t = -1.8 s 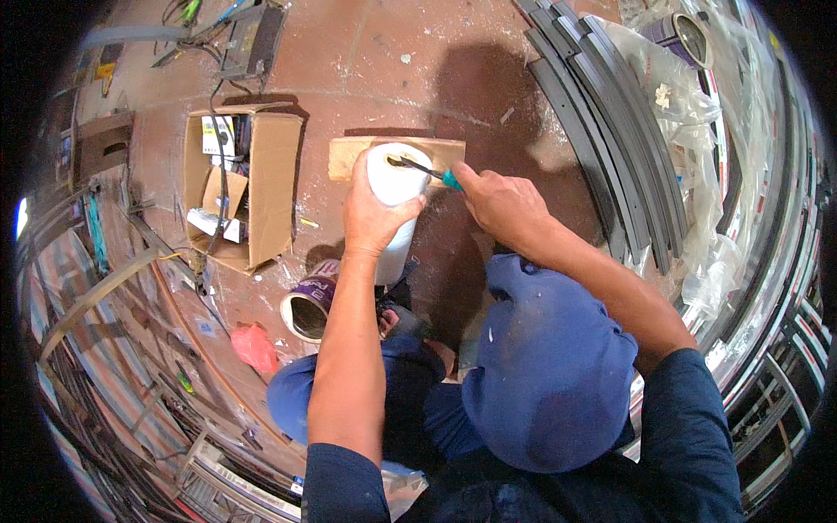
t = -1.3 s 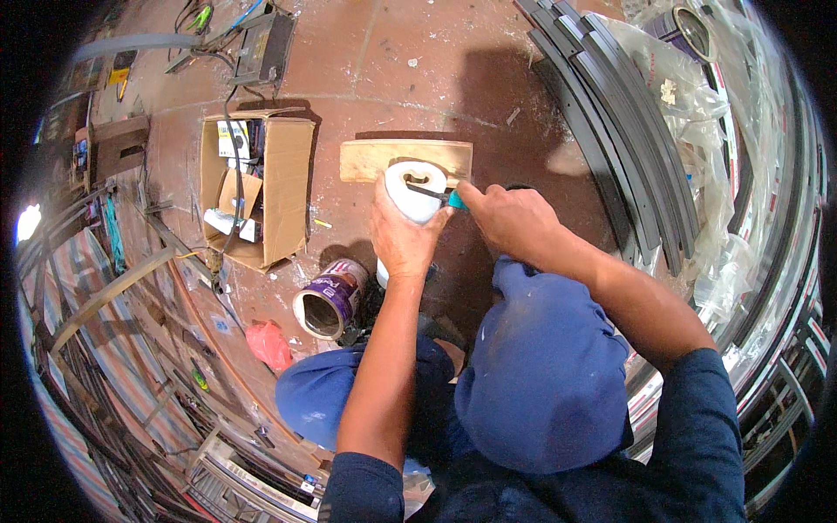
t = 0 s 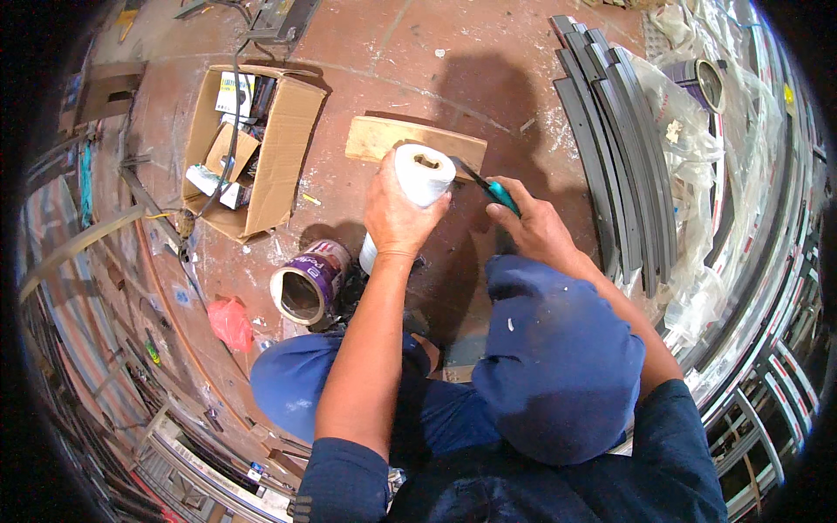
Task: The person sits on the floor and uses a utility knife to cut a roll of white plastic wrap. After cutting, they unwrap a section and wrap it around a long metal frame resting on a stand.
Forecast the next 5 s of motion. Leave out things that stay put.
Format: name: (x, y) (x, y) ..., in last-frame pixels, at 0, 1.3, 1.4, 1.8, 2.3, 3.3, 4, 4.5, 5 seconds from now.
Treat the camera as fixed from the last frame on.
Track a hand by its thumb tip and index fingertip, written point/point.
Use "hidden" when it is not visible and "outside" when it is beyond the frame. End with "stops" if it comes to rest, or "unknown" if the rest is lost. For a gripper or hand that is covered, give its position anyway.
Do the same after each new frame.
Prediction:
teal-handled utility knife: (494, 191) (468, 197) (466, 197) (467, 198) (464, 188) (460, 188) (459, 188) (455, 177) (455, 173)
left hand: (444, 198)/(395, 147) (443, 202)/(392, 154) (443, 201)/(389, 152) (442, 201)/(393, 154) (442, 196)/(396, 152) (441, 197)/(395, 147) (433, 195)/(387, 146) stops
right hand: (494, 212)/(496, 192) (487, 216)/(484, 198) (482, 216)/(482, 197) (484, 215)/(482, 201) (486, 204)/(483, 194) (474, 204)/(478, 192) (473, 206)/(476, 192) (477, 193)/(476, 181) (470, 186)/(473, 177)

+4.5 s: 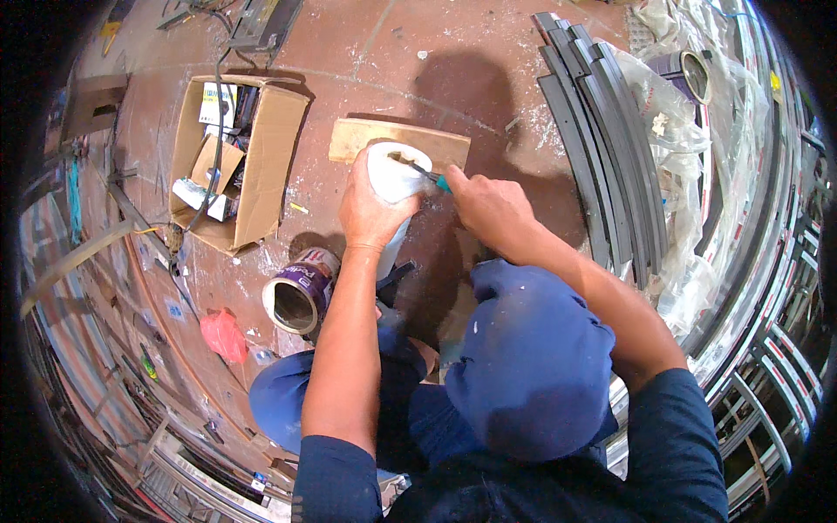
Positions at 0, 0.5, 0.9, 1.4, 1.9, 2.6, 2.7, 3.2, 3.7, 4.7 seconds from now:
teal-handled utility knife: (441, 182) (440, 178) (446, 171) (461, 175) (453, 183) (460, 192) (457, 193) (451, 189) stops
left hand: (416, 194)/(372, 148) (414, 196)/(367, 147) (408, 196)/(373, 143) (416, 204)/(364, 152) (427, 203)/(373, 155) (437, 196)/(382, 154) (435, 198)/(382, 157) (437, 197)/(384, 156) (434, 196)/(385, 158) (418, 194)/(373, 149)
right hand: (463, 197)/(462, 185) (456, 190)/(458, 181) (458, 181)/(464, 173) (464, 190)/(475, 180) (467, 199)/(471, 188) (470, 206)/(479, 196) (466, 207)/(474, 195) (466, 202)/(472, 194) (476, 205)/(473, 194) (459, 205)/(466, 190)

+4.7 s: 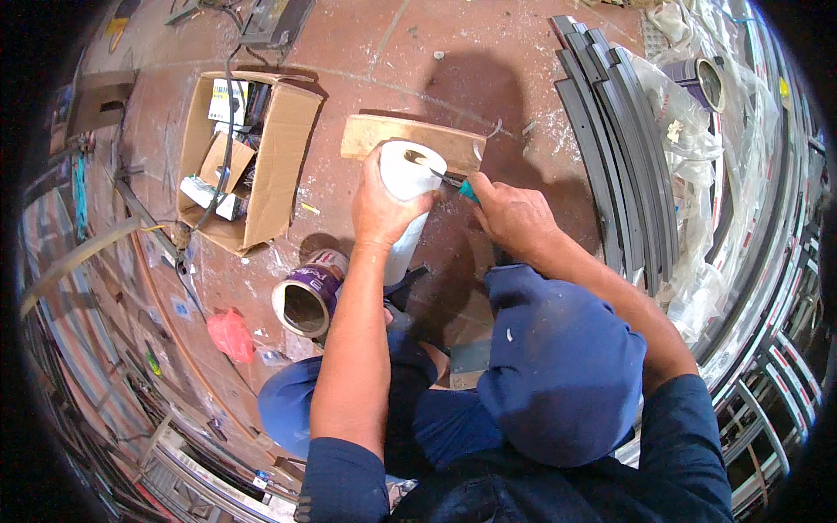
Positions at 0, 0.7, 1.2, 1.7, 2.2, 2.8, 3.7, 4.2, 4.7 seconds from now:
roll of white plastic wrap: (407, 201) (403, 203) (405, 198) (400, 199) (395, 201) (394, 187) (410, 183) (407, 180) (408, 177)
teal-handled utility knife: (466, 188) (462, 191) (456, 177) (452, 174) (451, 177) (446, 168) (455, 169) stops
left hand: (434, 195)/(388, 147) (429, 193)/(385, 148) (431, 192)/(386, 144) (428, 187)/(387, 140) (423, 188)/(383, 137) (425, 189)/(362, 163) (445, 186)/(380, 145) (443, 182)/(382, 143) (440, 179)/(381, 141)
right hand: (477, 207)/(483, 191) (482, 205)/(480, 194) (479, 192)/(477, 182) (470, 187)/(472, 178) (474, 190)/(473, 180) (465, 181)/(466, 172) (481, 182)/(478, 167) (475, 178)/(474, 166) (480, 172)/(480, 163)

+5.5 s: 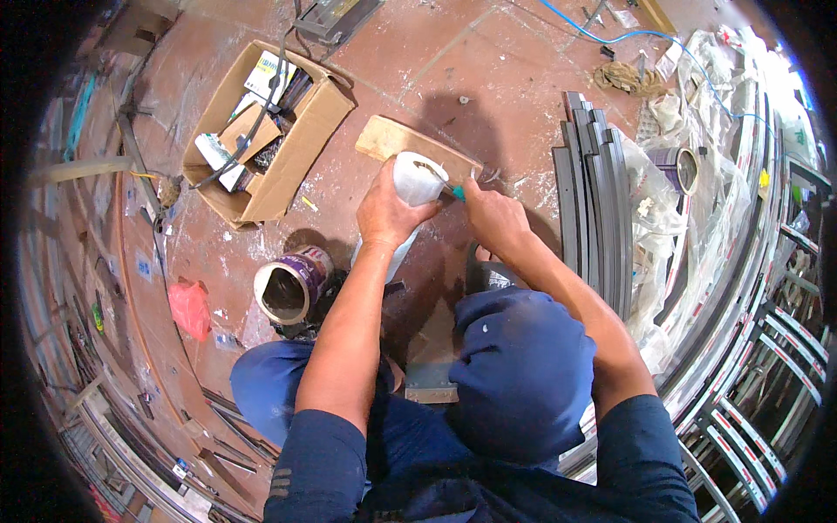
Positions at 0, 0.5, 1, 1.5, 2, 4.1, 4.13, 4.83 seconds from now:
roll of white plastic wrap: (411, 200) (403, 202) (400, 206) (402, 206) (397, 204) (395, 195) stops
teal-handled utility knife: (458, 192) (449, 191) (447, 196) (461, 199) (439, 194) (448, 202) (448, 201) (440, 184)
left hand: (435, 209)/(394, 161) (427, 206)/(392, 159) (423, 207)/(391, 160) (424, 206)/(391, 158) (412, 206)/(393, 155) (420, 205)/(382, 166) stops
right hand: (473, 203)/(475, 196) (468, 203)/(469, 194) (464, 207)/(468, 201) (473, 212)/(476, 203) (457, 206)/(461, 200) (459, 215)/(464, 212) (459, 213)/(464, 209) (453, 198)/(457, 193)

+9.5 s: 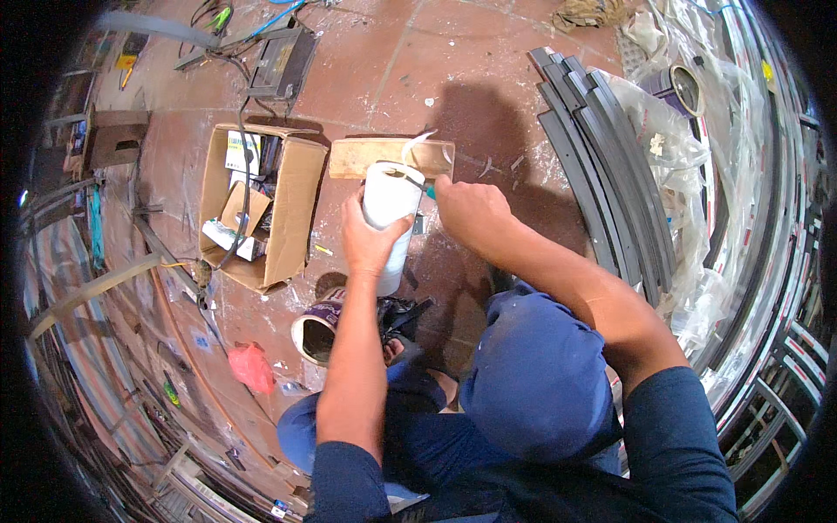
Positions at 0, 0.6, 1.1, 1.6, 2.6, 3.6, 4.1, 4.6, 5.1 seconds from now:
roll of white plastic wrap: (390, 216) (392, 209) (385, 212) (377, 213) (418, 242) (429, 236) stops
teal-handled utility knife: (432, 192) (432, 188) (426, 191) (466, 185) (503, 202) (486, 231) (480, 228) (483, 220) (488, 226)
short wooden plank: (391, 160) (391, 160) (391, 160) (391, 160) (443, 199) stops
left hand: (412, 221)/(363, 185) (417, 218)/(371, 187) (410, 218)/(364, 185) (398, 220)/(361, 183) (441, 249)/(400, 203) (457, 242)/(400, 206) stops
right hand: (450, 201)/(455, 195) (448, 199)/(452, 193) (449, 198)/(453, 191) (470, 198)/(481, 188) (489, 227)/(508, 193) (499, 241)/(503, 231) (499, 237)/(500, 230) (504, 239)/(502, 230) (495, 237)/(504, 223)

